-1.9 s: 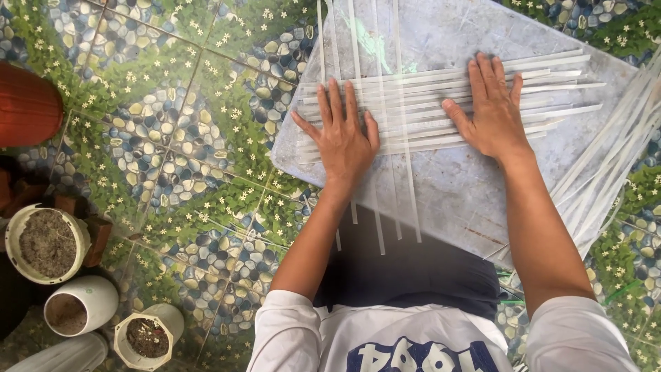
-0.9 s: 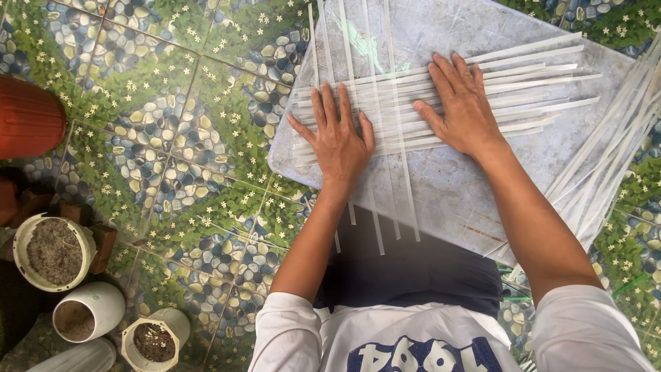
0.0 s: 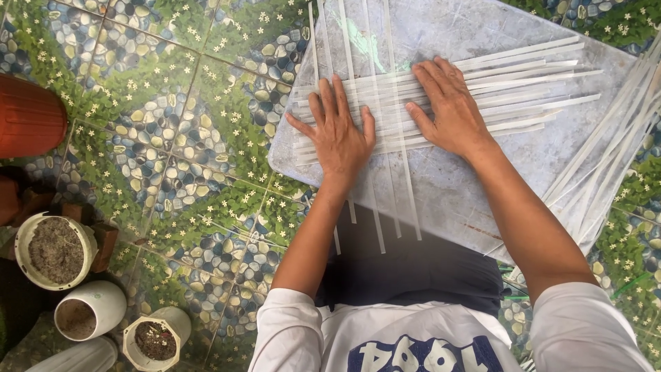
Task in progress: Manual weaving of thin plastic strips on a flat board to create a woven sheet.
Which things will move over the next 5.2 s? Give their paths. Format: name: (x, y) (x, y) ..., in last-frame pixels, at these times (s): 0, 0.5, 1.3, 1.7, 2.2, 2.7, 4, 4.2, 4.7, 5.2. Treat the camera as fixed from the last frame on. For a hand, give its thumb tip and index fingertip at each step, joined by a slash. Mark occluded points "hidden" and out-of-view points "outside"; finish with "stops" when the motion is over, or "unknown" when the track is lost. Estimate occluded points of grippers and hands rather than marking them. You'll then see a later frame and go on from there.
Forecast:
translucent white plastic strip: hidden hidden hidden hidden hidden hidden hidden (596, 186) (603, 181) (598, 78)
left hand: (367, 111)/(334, 77) (366, 111)/(338, 80) (364, 110)/(333, 76) (364, 109)/(334, 76) (364, 108)/(332, 77) (363, 108)/(335, 74) (357, 110)/(328, 76) (354, 105)/(328, 74) (346, 107)/(322, 75) (353, 104)/(325, 69)
right hand: (410, 105)/(417, 68) (406, 102)/(415, 68) (393, 101)/(396, 73) (396, 99)/(405, 69) (396, 98)/(403, 69) (397, 95)/(406, 65) (575, 212)/(594, 199) (567, 199)/(590, 185) (568, 184)/(569, 181) (548, 61)/(539, 51)

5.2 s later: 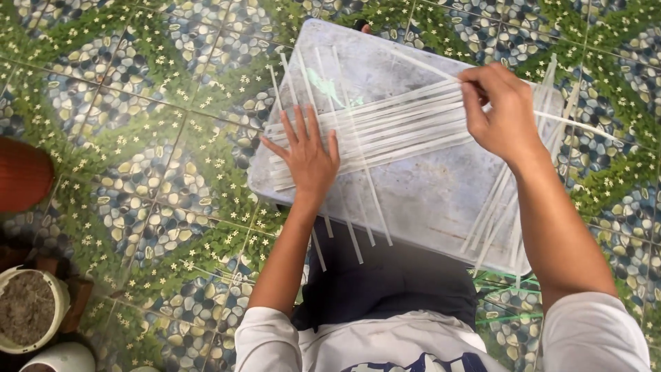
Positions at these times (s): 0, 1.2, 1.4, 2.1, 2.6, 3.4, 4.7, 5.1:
translucent white plastic strip: (501, 95) (456, 102) (448, 97) (422, 91) (422, 89) (414, 92) (406, 93) (401, 87)
left hand: (334, 133)/(310, 105) (339, 137)/(320, 111) (340, 137)/(319, 112) (344, 136)/(320, 114) (345, 137)/(321, 114) (347, 138)/(318, 112) (337, 138)/(301, 122) (336, 138)/(302, 121)
right hand: (468, 87)/(460, 80) (419, 102)/(415, 100) (415, 99)/(411, 97) (405, 96)/(400, 93) (397, 93)/(393, 85) (357, 98)/(353, 100) (319, 108)/(316, 106) (318, 112)/(312, 105)

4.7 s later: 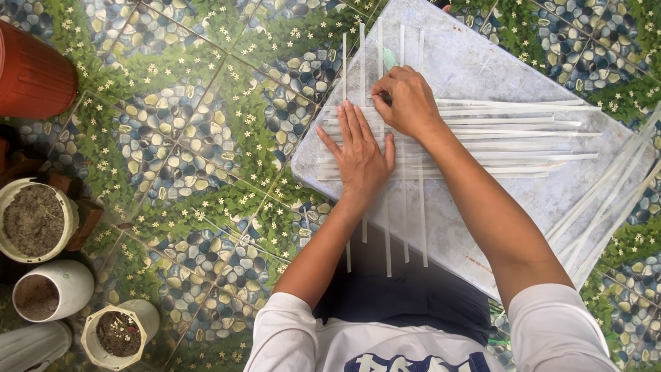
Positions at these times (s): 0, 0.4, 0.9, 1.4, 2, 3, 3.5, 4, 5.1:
translucent white plastic strip: (483, 105) (479, 97) (476, 101) (475, 101) (470, 102) (461, 102) (457, 100) (453, 101) (463, 103)
right hand: (379, 97)/(376, 94) (376, 101)/(372, 91) (374, 98)/(373, 87) (372, 97)/(371, 96) (374, 99)/(378, 84) (371, 100)/(381, 90) (373, 101)/(369, 96) (385, 103)/(372, 89) (412, 100)/(402, 95)

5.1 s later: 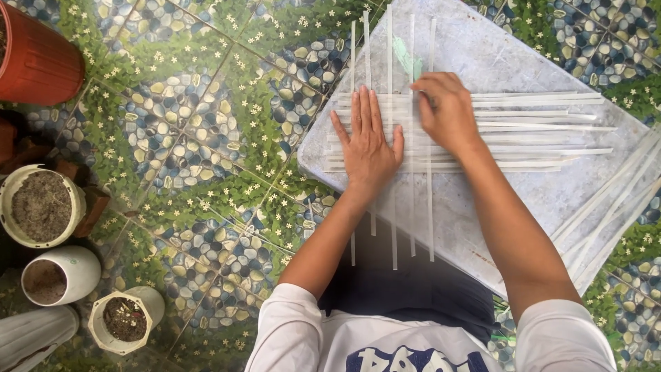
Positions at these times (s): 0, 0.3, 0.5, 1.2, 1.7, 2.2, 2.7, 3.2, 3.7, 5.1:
translucent white plastic strip: (475, 96) (476, 97) (474, 96) (475, 97) (475, 98) (475, 100) (471, 101) (472, 103) (473, 102) (456, 98)
right hand: (422, 93)/(411, 87) (428, 102)/(418, 96) (429, 104)/(421, 89) (433, 181)/(427, 84) (428, 183)/(426, 87) (430, 187)/(426, 91) (476, 107)/(468, 89) (484, 105)/(486, 99) (472, 105)/(476, 101) unknown

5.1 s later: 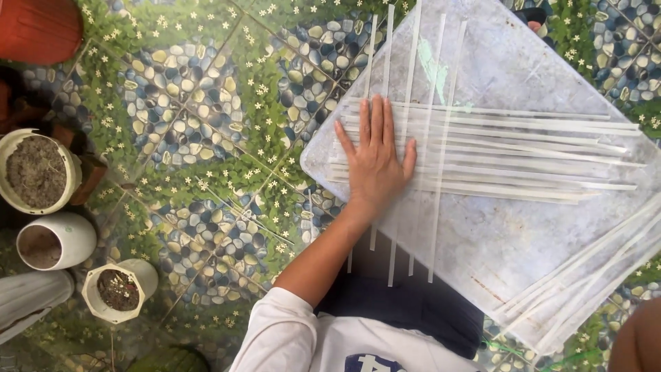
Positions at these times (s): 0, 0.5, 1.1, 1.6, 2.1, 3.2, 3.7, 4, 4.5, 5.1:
translucent white plastic strip: (478, 110) (478, 110) (478, 110) (472, 110) (469, 114) (474, 126) stops

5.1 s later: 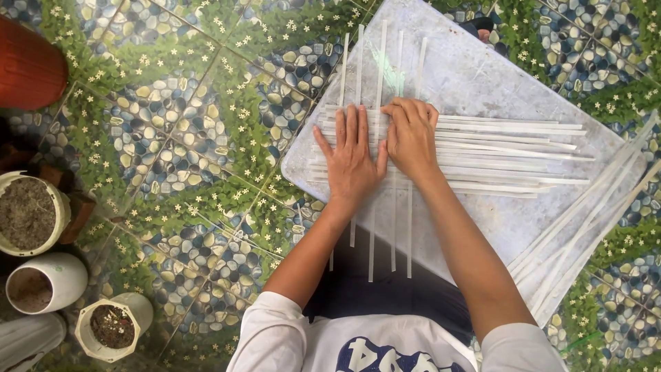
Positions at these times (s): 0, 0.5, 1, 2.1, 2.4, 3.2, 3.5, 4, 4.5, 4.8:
translucent white plastic strip: (442, 117) (443, 119) (461, 119) stops
translucent white plastic strip: hidden hidden hidden hidden hidden (546, 230) (540, 244) (549, 276) (533, 274) (526, 273)
left hand: (384, 143)/(363, 108) (385, 143)/(368, 108) (386, 144)/(370, 109) (396, 168)/(385, 131) (387, 164)/(378, 127) (389, 163)/(382, 127) (388, 163)/(381, 127) stops
right hand: (392, 117)/(381, 111) (395, 117)/(384, 111) (451, 157)/(464, 135) (507, 260)/(512, 240) (520, 265)/(529, 247) (494, 263)/(492, 256) (463, 297)/(466, 282) (486, 314)/(485, 314) outside (514, 237)/(517, 227)

